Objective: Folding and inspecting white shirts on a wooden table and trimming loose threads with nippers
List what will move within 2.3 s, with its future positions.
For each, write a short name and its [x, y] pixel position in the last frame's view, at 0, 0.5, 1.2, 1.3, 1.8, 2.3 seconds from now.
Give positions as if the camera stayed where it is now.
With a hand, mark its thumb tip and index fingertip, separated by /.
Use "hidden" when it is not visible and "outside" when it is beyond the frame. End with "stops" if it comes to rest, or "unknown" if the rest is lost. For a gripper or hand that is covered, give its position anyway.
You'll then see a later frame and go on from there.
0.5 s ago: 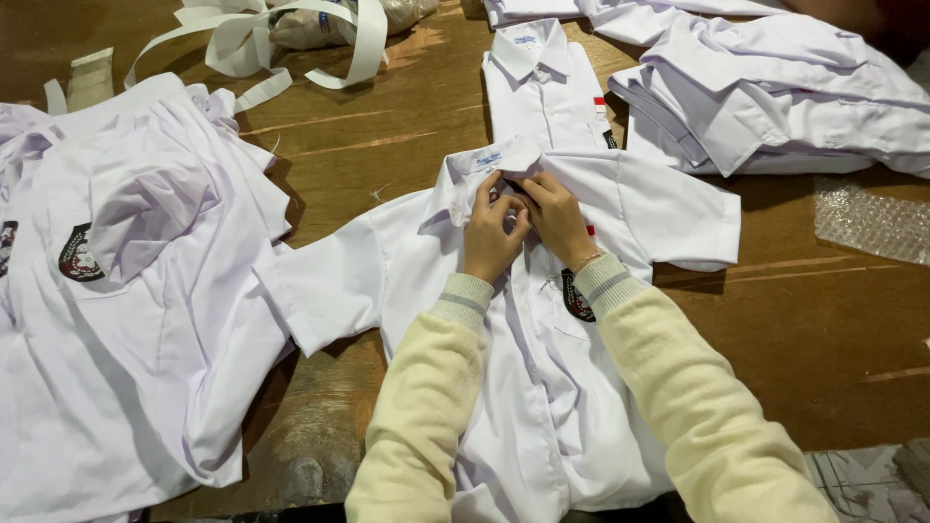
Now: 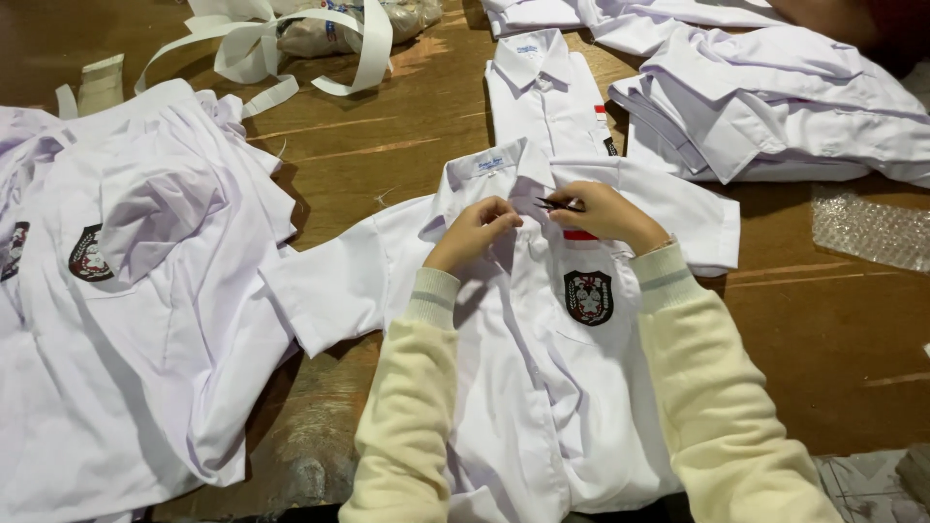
small black thread nippers: [559, 205] [547, 232] [541, 239] stops
right hand: [549, 220]/[547, 204] [543, 242]/[538, 223] [536, 252]/[533, 231] stops

